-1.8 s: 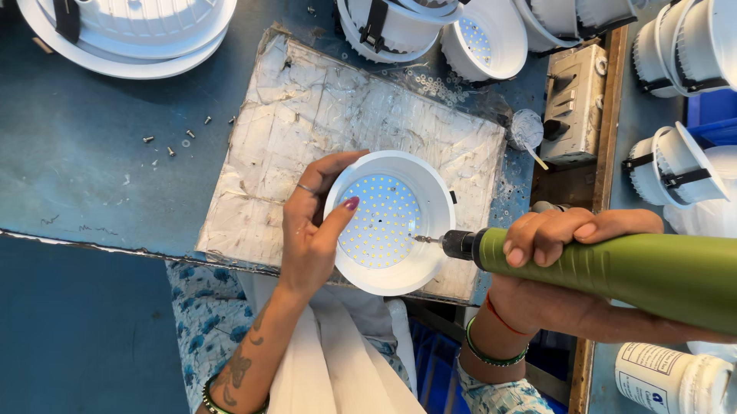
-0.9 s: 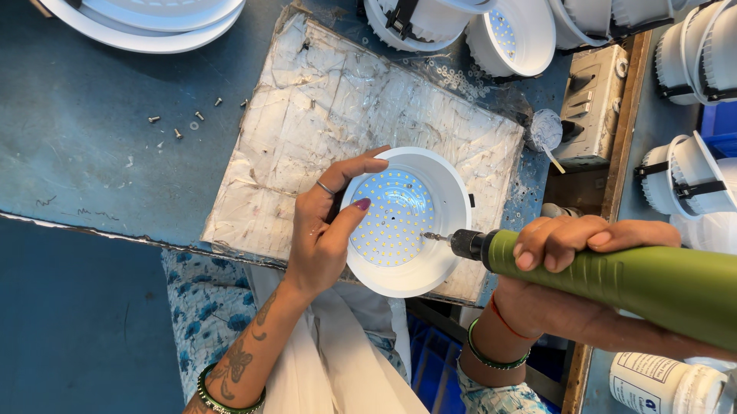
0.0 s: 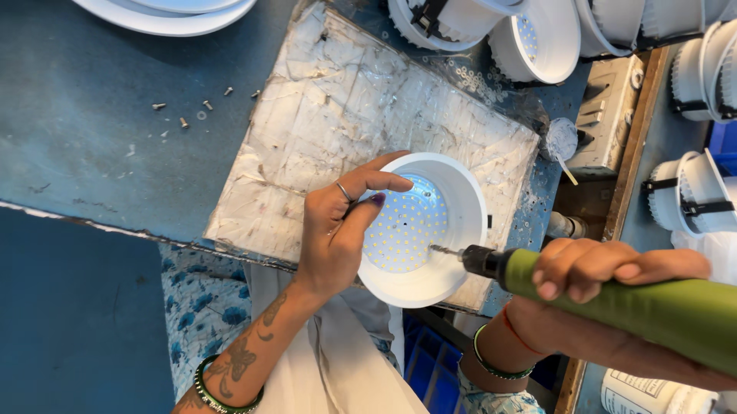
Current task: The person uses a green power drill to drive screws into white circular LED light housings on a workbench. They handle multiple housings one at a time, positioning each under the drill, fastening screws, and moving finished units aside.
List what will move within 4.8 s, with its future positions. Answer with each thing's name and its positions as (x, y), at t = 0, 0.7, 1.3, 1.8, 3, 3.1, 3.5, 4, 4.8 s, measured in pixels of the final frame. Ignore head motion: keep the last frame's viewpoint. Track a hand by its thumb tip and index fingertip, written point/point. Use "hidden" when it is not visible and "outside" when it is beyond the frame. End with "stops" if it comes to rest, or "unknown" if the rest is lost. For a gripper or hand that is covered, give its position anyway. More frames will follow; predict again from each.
green power drill: (616, 299) (599, 304) (641, 340) (628, 344) (636, 342) (639, 338) (644, 344) (645, 367) (635, 371)
small metal screw: (159, 106) hidden hidden hidden hidden hidden hidden (457, 323) (441, 317)
left hand: (373, 205)/(406, 190) (155, 109)/(146, 88) (166, 94)/(146, 94) (129, 78)/(118, 86) (245, 163)/(249, 144) (292, 205)/(306, 182) (391, 281)/(398, 263) (455, 334)/(434, 317) (468, 353)/(445, 302)
right hand: outside/(620, 285) (727, 365)/(645, 286) outside/(675, 337) (734, 409)/(657, 329) outside/(662, 326) outside/(661, 324) outside/(671, 329) outside/(703, 364) outside/(686, 371)

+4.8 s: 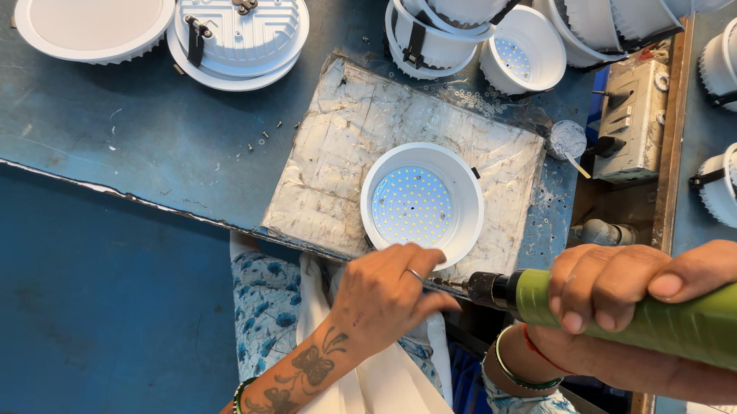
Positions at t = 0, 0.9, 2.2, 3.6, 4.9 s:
green power drill: (616, 310) (636, 250) (604, 226) (576, 225) (589, 236)
white round LED light housing: (423, 206) (398, 203) (423, 208) stops
small metal screw: (431, 281) (473, 255) (444, 226) (441, 227) (439, 224)
left hand: (458, 311)/(430, 265) (355, 186)/(358, 147) (386, 194)/(391, 150) (377, 198)/(395, 155) (377, 197)/(393, 158)
right hand: outside/(657, 298) outside/(673, 240) (727, 294)/(581, 223) (700, 262)/(564, 206) (692, 296)/(552, 220)

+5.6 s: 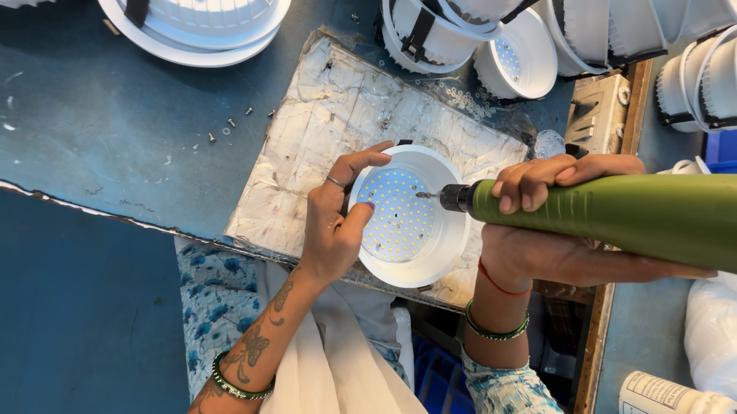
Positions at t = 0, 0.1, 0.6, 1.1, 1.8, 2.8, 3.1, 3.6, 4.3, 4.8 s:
green power drill: (599, 210) (593, 207) (570, 185) (567, 191) (556, 194) (536, 188) (523, 188) (520, 188) (518, 187) (516, 195)
white round LED light housing: (409, 216) (407, 215) (403, 209) (409, 200) (401, 213) (397, 204) (394, 206) (394, 204) (398, 203) (394, 198)
left hand: (364, 212)/(382, 167) (365, 210)/(382, 162) (356, 206)/(380, 165) (359, 204)/(384, 165) (358, 177)/(375, 149) (357, 174)/(374, 144) (363, 168)/(369, 134) (359, 167)/(370, 134) (358, 171)/(374, 137) (352, 172)/(369, 130)
right hand: (703, 300)/(563, 203) (703, 295)/(563, 197) (685, 253)/(546, 176) (681, 257)/(549, 173) (665, 283)/(509, 186) (673, 254)/(527, 167) (661, 262)/(516, 173) (656, 260)/(510, 173) (648, 261)/(505, 173) (640, 281)/(500, 178)

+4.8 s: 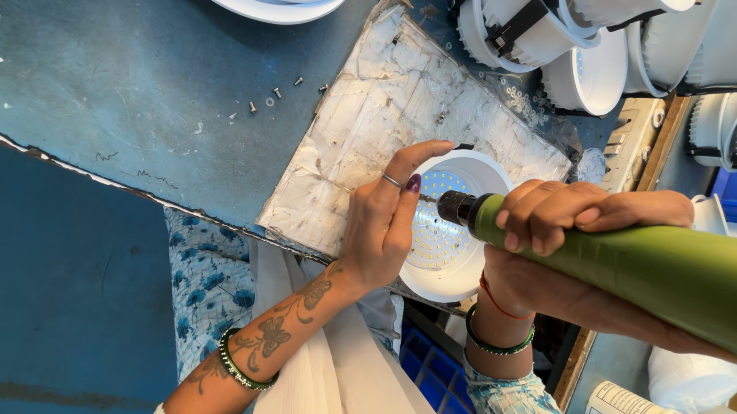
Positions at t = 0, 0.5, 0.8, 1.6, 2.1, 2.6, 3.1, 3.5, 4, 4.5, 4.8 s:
green power drill: (599, 255) (627, 284) (625, 342) (609, 339) (592, 331) (632, 345) (618, 359) (678, 341) (677, 354) (630, 304) (634, 311)
white round LED light housing: (454, 225) (454, 244) (458, 243) (458, 235) (453, 224) (460, 245) (461, 243) (462, 252) (468, 256) (468, 231) (467, 233)
left hand: (408, 185)/(441, 145) (420, 196)/(451, 176) (429, 211)/(450, 187) (408, 210)/(446, 187) (406, 206)/(435, 180) (407, 223)/(441, 202) (406, 218)/(440, 204) (414, 238)/(448, 213) (424, 247)/(455, 228) (426, 234)/(460, 217) (422, 238)/(457, 220)
right hand: (729, 380)/(587, 235) outside/(623, 261) outside/(610, 321) outside/(582, 315) (687, 407)/(577, 313) outside/(573, 313) outside/(566, 316) outside/(687, 325) outside/(644, 321) (733, 410)/(620, 286) outside/(620, 289)

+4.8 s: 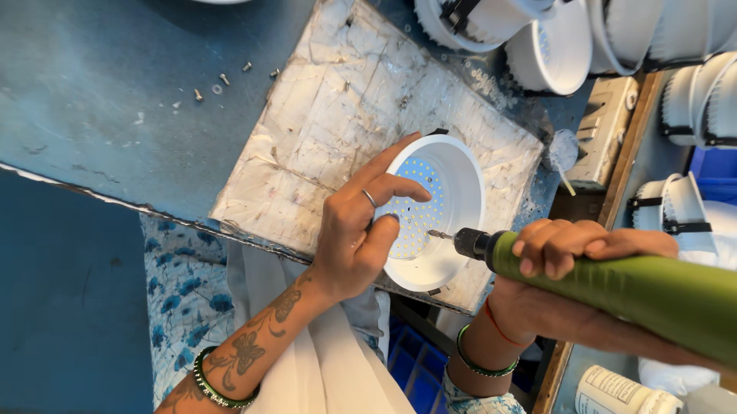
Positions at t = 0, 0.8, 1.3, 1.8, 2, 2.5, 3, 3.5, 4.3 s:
green power drill: (605, 282) outside hidden hidden hidden hidden hidden hidden hidden
white round LED light housing: (428, 213) (472, 240) (459, 233) (541, 329) (671, 338) outside hidden hidden hidden
left hand: (384, 222)/(417, 200) (431, 256)/(440, 212) (383, 278)/(395, 254) (359, 220)/(363, 186) (344, 202)/(348, 170) (358, 204)/(361, 193) (362, 207)/(365, 198) (406, 254)/(408, 243) outside
right hand: (716, 379)/(591, 261) outside/(711, 330) (661, 383)/(730, 378) (539, 397)/(584, 379) (662, 399)/(709, 402) outside outside outside outside

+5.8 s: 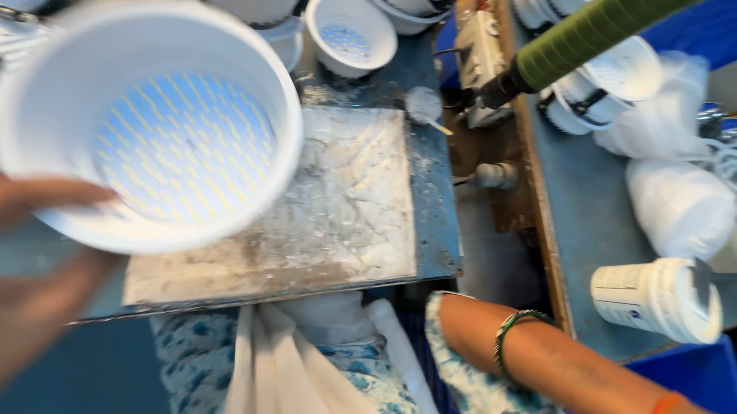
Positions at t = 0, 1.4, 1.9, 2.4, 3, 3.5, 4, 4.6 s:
right hand: (532, 291)/(540, 282) (348, 206)/(328, 195) (318, 251)/(307, 205) (327, 252)/(301, 220) (329, 252)/(300, 222) (329, 252)/(302, 223) (373, 209)/(362, 200) (381, 224)/(358, 214)

